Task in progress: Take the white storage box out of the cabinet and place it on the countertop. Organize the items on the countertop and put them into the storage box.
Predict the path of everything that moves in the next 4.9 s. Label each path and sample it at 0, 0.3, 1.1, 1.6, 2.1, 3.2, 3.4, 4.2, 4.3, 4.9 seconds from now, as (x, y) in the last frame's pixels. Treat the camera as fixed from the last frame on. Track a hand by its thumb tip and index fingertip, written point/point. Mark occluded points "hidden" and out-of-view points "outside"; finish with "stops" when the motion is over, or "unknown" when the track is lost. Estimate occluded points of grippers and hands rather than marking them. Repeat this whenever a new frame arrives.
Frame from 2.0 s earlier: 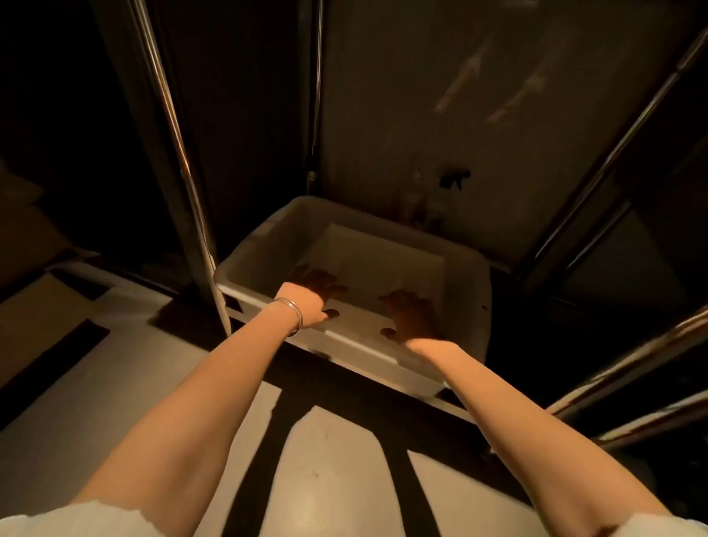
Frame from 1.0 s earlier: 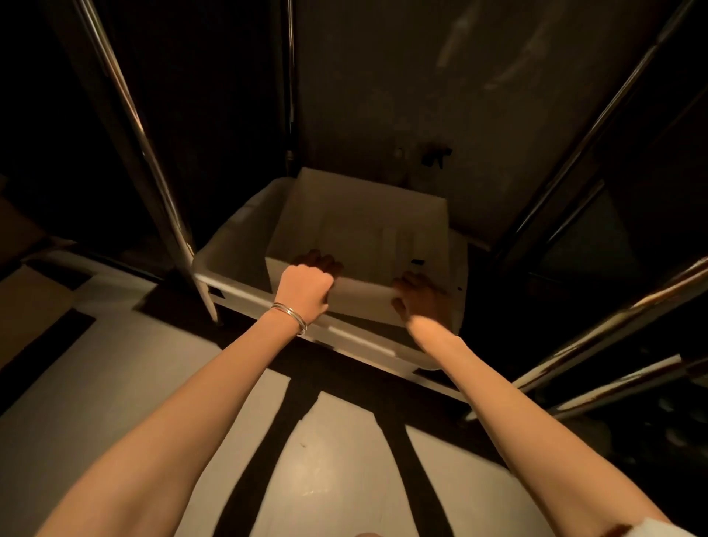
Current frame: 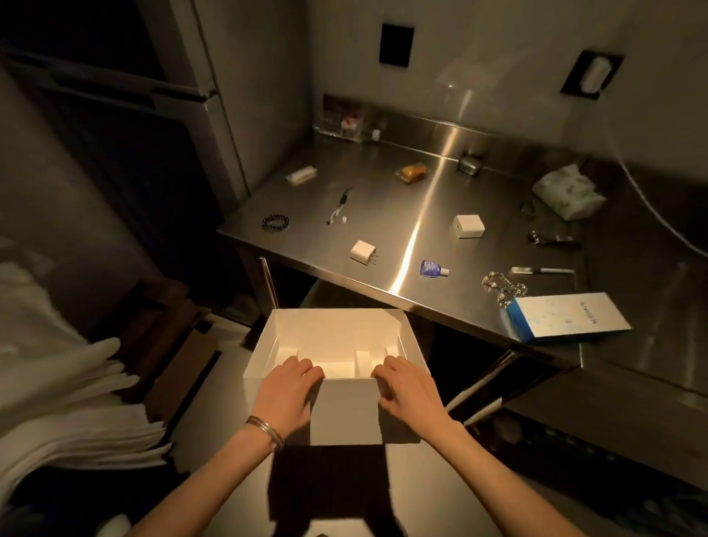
white storage box: (336, 371) (316, 382) (360, 300) (379, 275) (399, 240) (421, 245) stops
black bead bracelet: (275, 223) (275, 223) (275, 223) (275, 223) (275, 223) (281, 227) (298, 223) (373, 182) stops
black pen: (340, 205) (340, 205) (340, 205) (340, 205) (340, 205) (340, 205) (340, 205) (383, 173) (380, 178) (380, 178)
small white wrapped packet: (302, 175) (302, 175) (302, 175) (302, 175) (302, 175) (302, 175) (302, 175) (302, 175) (302, 175) (337, 171)
left hand: (312, 414)/(320, 391) (284, 427)/(293, 406) (305, 358)/(326, 333) (328, 326)/(348, 301) (362, 280)/(377, 258) (279, 229)/(290, 216) (292, 223)/(307, 215) (373, 182)/(384, 184) (365, 173)/(380, 172) (337, 172)/(341, 167)
right hand: (374, 391)/(370, 374) (355, 406)/(353, 383) (398, 368)/(395, 347) (416, 324)/(411, 309) (433, 278)/(433, 268) (313, 172)/(307, 161) (343, 155)/(339, 146) (416, 170)/(413, 158) (415, 173)/(411, 159) (406, 181)/(398, 170)

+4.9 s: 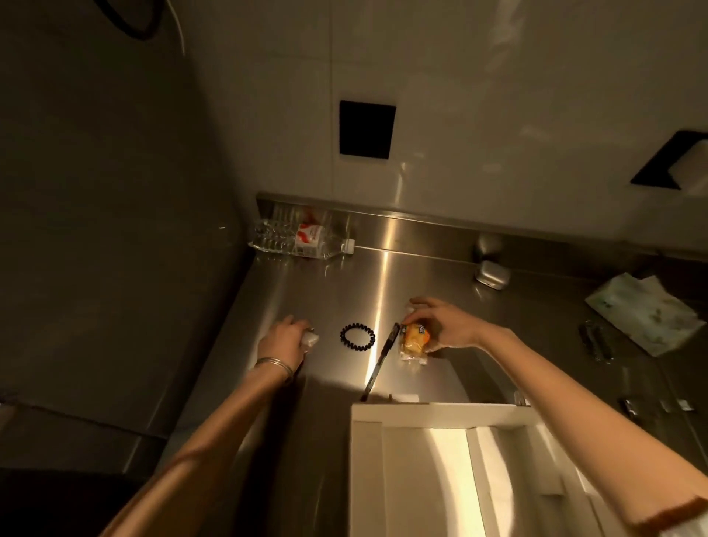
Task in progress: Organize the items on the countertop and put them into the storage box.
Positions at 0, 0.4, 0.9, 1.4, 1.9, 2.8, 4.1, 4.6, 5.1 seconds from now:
small white wrapped packet: (306, 341) (352, 329) stops
clear plastic water bottle: (301, 238) (301, 238) (310, 245) (401, 286) (402, 285) stops
silver earbud case: (493, 275) (493, 275) (493, 275) (492, 276) (486, 327) (501, 346) stops
metal hair clip: (596, 341) (596, 341) (596, 341) (596, 341) (596, 341) (535, 348) stops
metal wristwatch: (653, 407) (653, 407) (653, 407) (653, 407) (653, 407) (653, 407) (622, 405) (555, 369) (555, 369)
white marker pen: (684, 510) (684, 510) (684, 510) (684, 510) (684, 510) (684, 510) (684, 510) (684, 510) (585, 424)
left hand: (307, 341)/(310, 324) (344, 275)/(346, 251) (343, 258)/(341, 239) (441, 293)/(440, 263) (462, 317)/(479, 298) (511, 348)/(527, 317) (544, 367)/(554, 336) (534, 378)/(554, 358) (553, 371)/(571, 363)
right hand: (423, 350)/(402, 322) (476, 346)/(465, 305) (482, 333)/(480, 291) (491, 296)/(498, 258) (509, 357)/(493, 325) (548, 370)/(534, 337) (644, 410)/(633, 387) (642, 443)/(624, 399) (597, 432)/(591, 417)

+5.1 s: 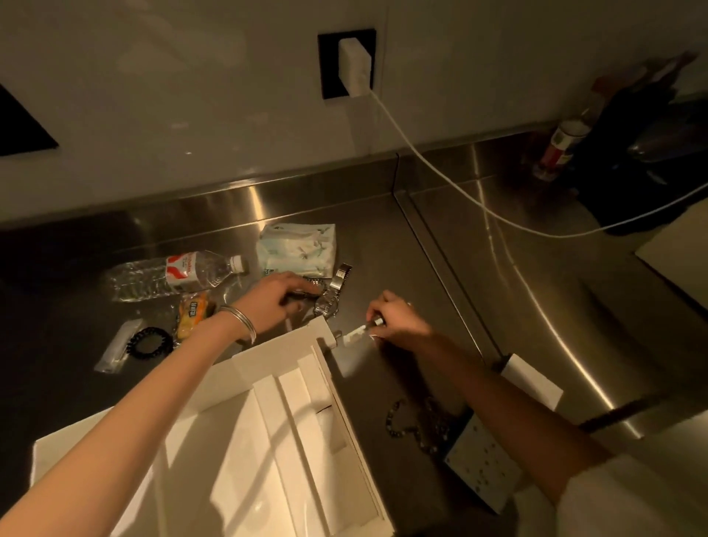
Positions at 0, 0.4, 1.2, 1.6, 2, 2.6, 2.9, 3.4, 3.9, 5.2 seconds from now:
white marker pen: (361, 331) (345, 299) stops
silver chain: (415, 425) (415, 425) (419, 425) (380, 368) (379, 349) (362, 296) stops
white and blue Anker box: (496, 443) (496, 443) (496, 443) (496, 443) (496, 443) (504, 440) (476, 403) (406, 322) (358, 265) outside
left hand: (301, 302)/(318, 287) (343, 294)/(352, 287) (379, 384)/(380, 359) (351, 419)/(352, 397) (390, 417)/(377, 390) (417, 416)/(407, 386) (421, 421)/(416, 392) (349, 357)/(340, 330) (318, 337)/(254, 255) outside/(83, 518)
right hand: (374, 332)/(370, 322) (401, 347)/(388, 323) (420, 423)/(408, 409) (366, 314)/(358, 319) (420, 417)/(401, 408) (510, 474)/(439, 416) (477, 442)/(425, 387) (403, 353)/(364, 300) (350, 305)/(297, 246) (191, 477)/(139, 510)

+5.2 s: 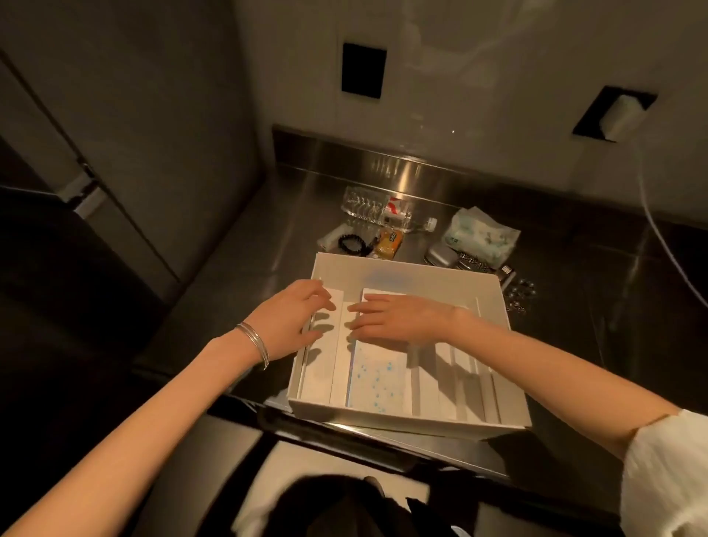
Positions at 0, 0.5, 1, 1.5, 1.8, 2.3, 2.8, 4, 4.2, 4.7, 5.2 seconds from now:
white storage box: (404, 343) (404, 343) (404, 343) (393, 355) (396, 357) (399, 356) (401, 360) (395, 358) (396, 359) (400, 360) (397, 348)
silver earbud case: (441, 256) (441, 256) (441, 256) (441, 256) (436, 256) (476, 234) (440, 313) (441, 321) stops
white and blue Anker box: (378, 357) (361, 354) (361, 359) stops
left hand: (331, 326)/(338, 300) (322, 316)/(327, 273) (360, 289)/(369, 253) (387, 272)/(374, 265) (386, 271)/(376, 265) (381, 270)/(378, 269) (386, 267)/(383, 266) (387, 266)/(385, 263) (387, 266)/(385, 263) (389, 267)/(384, 266) (374, 271)/(365, 280)
right hand: (382, 324)/(347, 323) (386, 371)/(374, 309) (419, 304)/(406, 289) (450, 250)/(448, 242) (434, 255)/(432, 238) (475, 228)/(470, 205) (444, 311)/(449, 305) (442, 307)/(448, 328) (453, 339)/(446, 327) (419, 237)/(425, 235) (377, 243)/(390, 234)

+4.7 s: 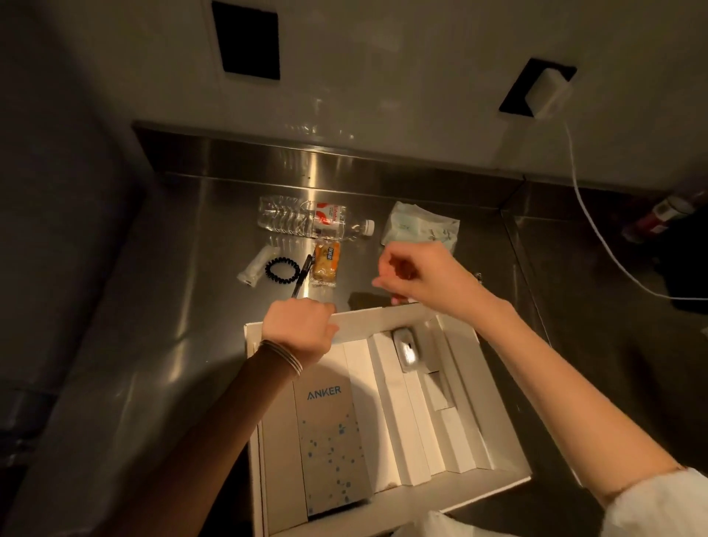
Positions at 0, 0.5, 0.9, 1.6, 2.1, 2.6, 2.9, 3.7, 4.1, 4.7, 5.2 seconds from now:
white storage box: (376, 421) (372, 413) (382, 422) (365, 414) (360, 414) (353, 476) (356, 481) (361, 473) (359, 459) (346, 442) (347, 444)
orange snack packet: (325, 262) (325, 265) (404, 258) (422, 398) (419, 399) (410, 452) stops
small blue bottle: hidden hidden hidden hidden hidden (400, 329) (400, 329) (389, 323) (436, 269) (430, 492) (423, 500)
left hand: (341, 312)/(333, 306) (325, 325)/(315, 336) (336, 309)/(333, 307) (332, 312)/(327, 309) (336, 313)/(330, 307) (349, 359)/(342, 353) (344, 365)/(340, 359) (330, 360)/(324, 357) (331, 341)/(329, 327) (323, 334)/(324, 330) (326, 330)/(323, 327)
right hand: (375, 282)/(382, 279) (313, 264)/(325, 247) (391, 266)/(419, 254) (416, 414)/(422, 377) (420, 395)/(415, 376) (452, 352)/(449, 349) (432, 316)/(429, 317) (395, 326)/(396, 312) (444, 281)/(446, 270) (439, 477)/(442, 458) (432, 482)/(435, 456)

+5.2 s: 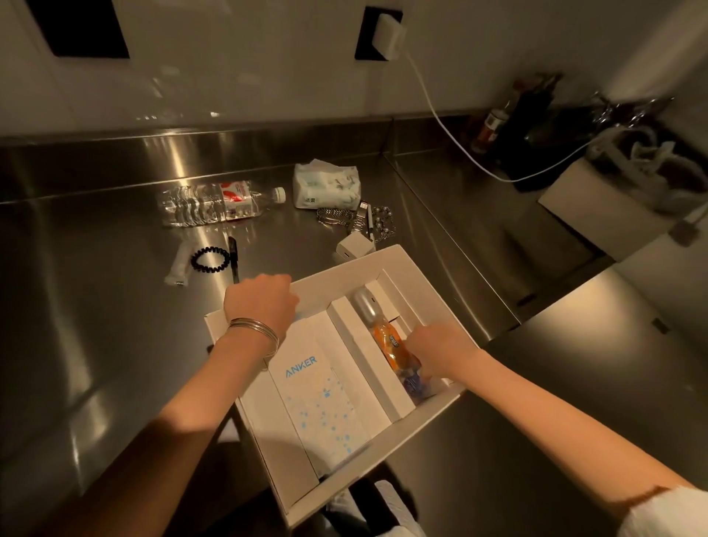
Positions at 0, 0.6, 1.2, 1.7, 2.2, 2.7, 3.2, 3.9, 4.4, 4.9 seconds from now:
white storage box: (341, 374) (347, 376) (341, 357) (345, 357) (333, 369) (337, 371) (333, 369) (338, 360) (339, 363) (336, 368)
small white plug charger: hidden hidden (267, 293) (292, 209) (315, 320) (311, 334) (305, 322) stops
larger white cube charger: (355, 247) (355, 247) (355, 247) (355, 247) (355, 247) (355, 247) (355, 247) (350, 253) (386, 208) (322, 354)
left hand: (285, 284)/(280, 286) (287, 287)/(285, 286) (289, 333)/(284, 312) (281, 291)/(278, 286) (269, 281)/(265, 284) (271, 285)/(264, 285) (267, 286)/(264, 288) (265, 297)/(258, 309) (257, 305)/(255, 310) (267, 285)/(266, 283)
right hand: (416, 366)/(410, 350) (377, 274)/(377, 278) (279, 302)/(257, 283) (294, 226)/(293, 204) (310, 329)/(322, 311) (311, 353)/(327, 333) (311, 337)/(328, 327) (367, 256)/(340, 237) (381, 235)/(380, 195) (317, 374)/(337, 354)

